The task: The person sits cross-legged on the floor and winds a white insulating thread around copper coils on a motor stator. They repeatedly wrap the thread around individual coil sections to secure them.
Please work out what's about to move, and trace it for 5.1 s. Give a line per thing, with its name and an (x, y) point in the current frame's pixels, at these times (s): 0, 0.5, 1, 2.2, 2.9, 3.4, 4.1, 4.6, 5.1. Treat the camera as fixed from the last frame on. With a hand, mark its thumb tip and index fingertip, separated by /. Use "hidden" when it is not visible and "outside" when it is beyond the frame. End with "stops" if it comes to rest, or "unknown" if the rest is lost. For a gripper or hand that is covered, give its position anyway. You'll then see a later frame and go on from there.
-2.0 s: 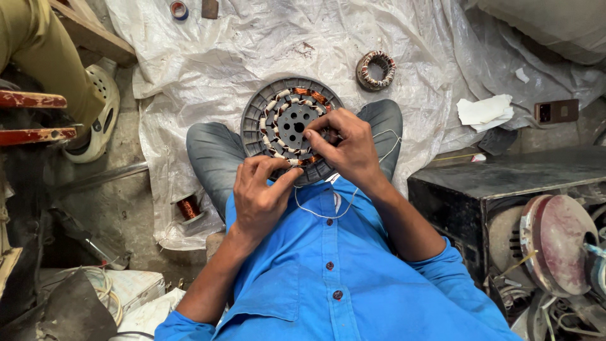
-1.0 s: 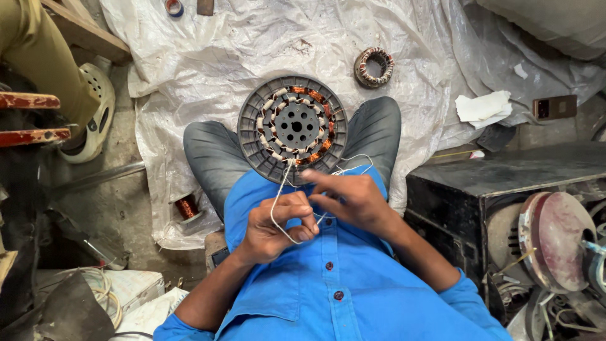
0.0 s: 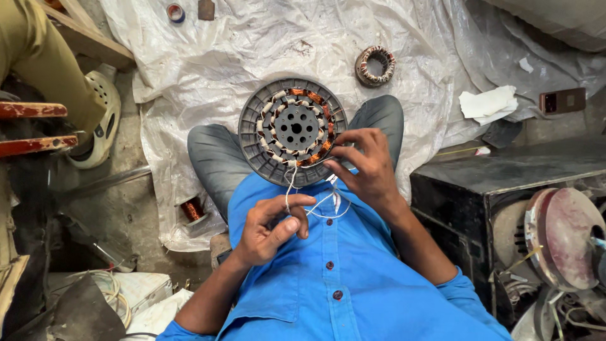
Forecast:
white insulating thread: (289, 194) (339, 150) (281, 193) (303, 160) (295, 158) (297, 160) (293, 157) (291, 150) (285, 139)
left hand: (296, 222)/(313, 199) (296, 234)/(315, 209) (295, 250)/(317, 228) (274, 141)/(249, 126) (291, 172)/(294, 159) (289, 171)/(294, 161) (292, 170)/(290, 159) (294, 169)/(288, 158) (296, 169)/(295, 159)
right hand: (328, 165)/(335, 152) (525, 74)/(532, 79) (338, 162)/(346, 154) (308, 185)/(310, 178) (312, 185)/(311, 180) (306, 191)/(306, 188) (306, 178)/(306, 174) (294, 138)/(299, 132) (298, 137)/(301, 129)

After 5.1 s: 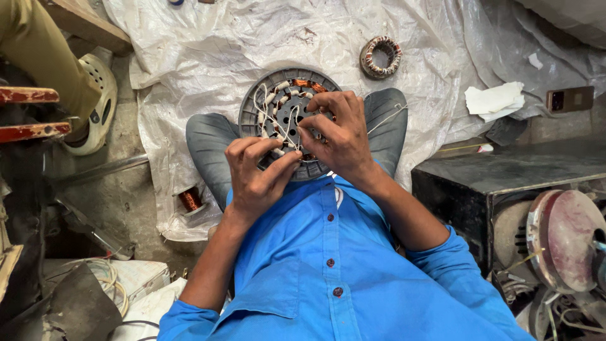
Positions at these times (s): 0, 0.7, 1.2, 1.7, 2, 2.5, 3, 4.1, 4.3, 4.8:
white insulating thread: (288, 134) (305, 159) (312, 158) (415, 132) (324, 158) (304, 198) (305, 213) (345, 189) (345, 193) (341, 219)
left hand: (299, 165)/(298, 155) (297, 165)/(295, 151) (297, 168)/(294, 153) (298, 167)/(296, 155) (299, 166)/(297, 153) (297, 167)/(294, 153) (293, 166)/(292, 153) (330, 232)/(326, 221) (320, 213)/(317, 205) (316, 191)/(315, 175)
right hand: (302, 132)/(305, 124) (339, 163)/(345, 156) (334, 159)/(343, 141) (552, 91)/(564, 96) (349, 158)/(360, 142) (312, 228)/(317, 218) (319, 254)/(323, 246) (375, 105)/(376, 101) (370, 105)/(372, 102) (335, 183)/(334, 172)

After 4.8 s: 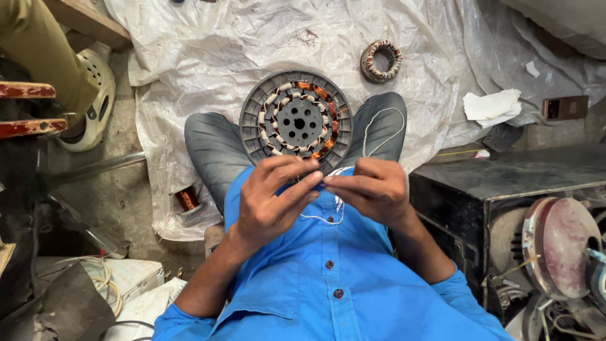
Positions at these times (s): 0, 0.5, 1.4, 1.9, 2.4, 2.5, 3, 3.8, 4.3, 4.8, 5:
white insulating thread: (339, 220) (320, 219) (315, 217) (314, 218) (316, 220) (317, 220) (320, 221) (317, 222) (317, 187) (363, 171) (349, 174)
left hand: (315, 192)/(314, 175) (293, 176)/(291, 172) (295, 175)/(285, 167) (294, 173)/(282, 165) (297, 172)/(287, 166) (296, 171)/(288, 166) (296, 174)/(283, 166) (268, 227)/(265, 227) (263, 279)/(261, 273) (337, 247)/(341, 206) (358, 239)/(360, 207)
right hand: (333, 184)/(333, 173) (314, 183)/(322, 177) (316, 149)/(320, 147) (303, 155)/(308, 150) (303, 154)/(310, 147) (304, 154)/(311, 147) (312, 149)/(318, 148) (314, 154)/(316, 139) (298, 262)/(288, 237) (384, 261)/(364, 246) (390, 244)/(371, 228)

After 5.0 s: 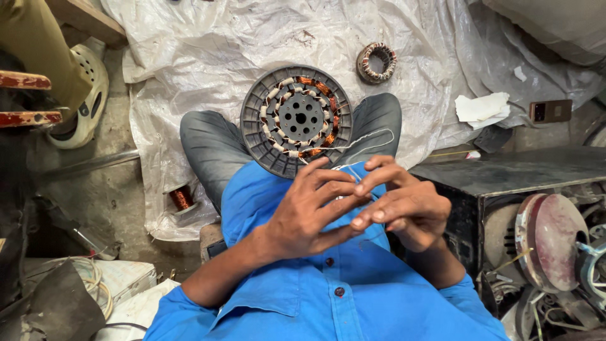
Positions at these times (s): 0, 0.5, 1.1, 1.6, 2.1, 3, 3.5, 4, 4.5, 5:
white insulating thread: (352, 163) (378, 185) (332, 235) (363, 210) (311, 238) (302, 176) (322, 198) (322, 200) (298, 175) (298, 174)
left hand: (360, 229)/(363, 196) (332, 204)/(327, 196) (324, 236)/(319, 225) (287, 231)/(279, 225) (289, 265)/(286, 257) (345, 244)/(360, 234) (295, 158)/(299, 146) (299, 162)/(301, 148) (289, 160)/(298, 146) (288, 161)/(300, 149)
right hand: (394, 229)/(375, 214) outside/(565, 150) (354, 263)/(344, 240) (575, 192)/(543, 185) (355, 222)/(354, 181) (308, 182)/(306, 175) (305, 181)/(306, 174) (305, 183)/(307, 176) (302, 187)/(296, 178) (301, 187)/(294, 179)

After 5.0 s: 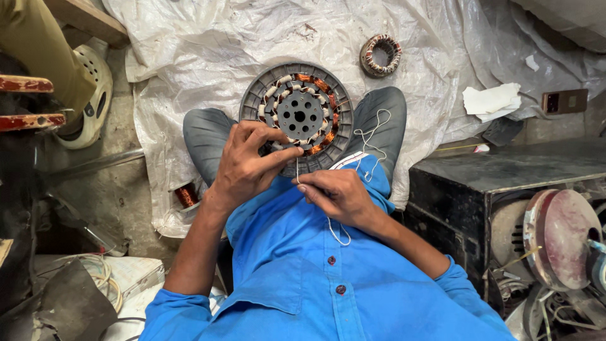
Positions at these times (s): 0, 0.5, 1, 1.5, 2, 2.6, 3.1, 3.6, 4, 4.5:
white insulating thread: (298, 176) (294, 182) (295, 186) (297, 191) (345, 205) (347, 207) (349, 203) (339, 223) (327, 224) (328, 222)
left hand: (288, 163)/(299, 151) (293, 163)/(295, 148) (291, 162)/(292, 148) (294, 173)/(298, 167) (311, 200)/(315, 195) (315, 200)/(316, 194) (315, 202)/(310, 196) (317, 198)/(309, 195) (302, 191)/(291, 173) (300, 188)/(296, 184)
right hand: (301, 189)/(294, 181) (296, 199)/(290, 190) (297, 208)/(287, 200) (302, 214)/(298, 203) (348, 162)/(357, 156) (338, 166)/(339, 160) (379, 122)/(377, 120) (319, 163)/(320, 155) (327, 169)/(329, 163) (317, 176)/(326, 168)

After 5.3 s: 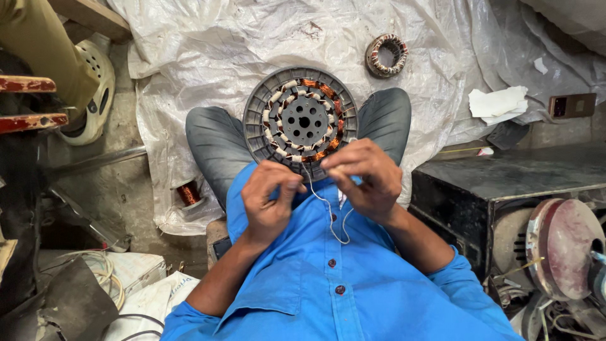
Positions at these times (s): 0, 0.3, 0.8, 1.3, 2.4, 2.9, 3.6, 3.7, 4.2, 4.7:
white insulating thread: (333, 225) (333, 227) (332, 230) (330, 228) (332, 228) (329, 228) (333, 215) (342, 211) (320, 219) (332, 225)
left hand: (295, 176)/(294, 178) (286, 172)/(281, 169) (297, 175)/(289, 169) (302, 171)/(289, 166) (302, 171)/(293, 167) (311, 197)/(303, 194) (322, 228)/(316, 213) (314, 228)/(307, 219) (312, 241)/(303, 232) (323, 231)/(320, 215)
right hand: (327, 172)/(340, 171) (324, 149)/(333, 149) (309, 149)/(315, 143) (306, 148)/(311, 138) (310, 146)/(313, 136) (313, 160)/(311, 142) (437, 219)/(418, 207) (500, 185)/(488, 178) (417, 155)/(423, 132) (369, 253)/(367, 239)

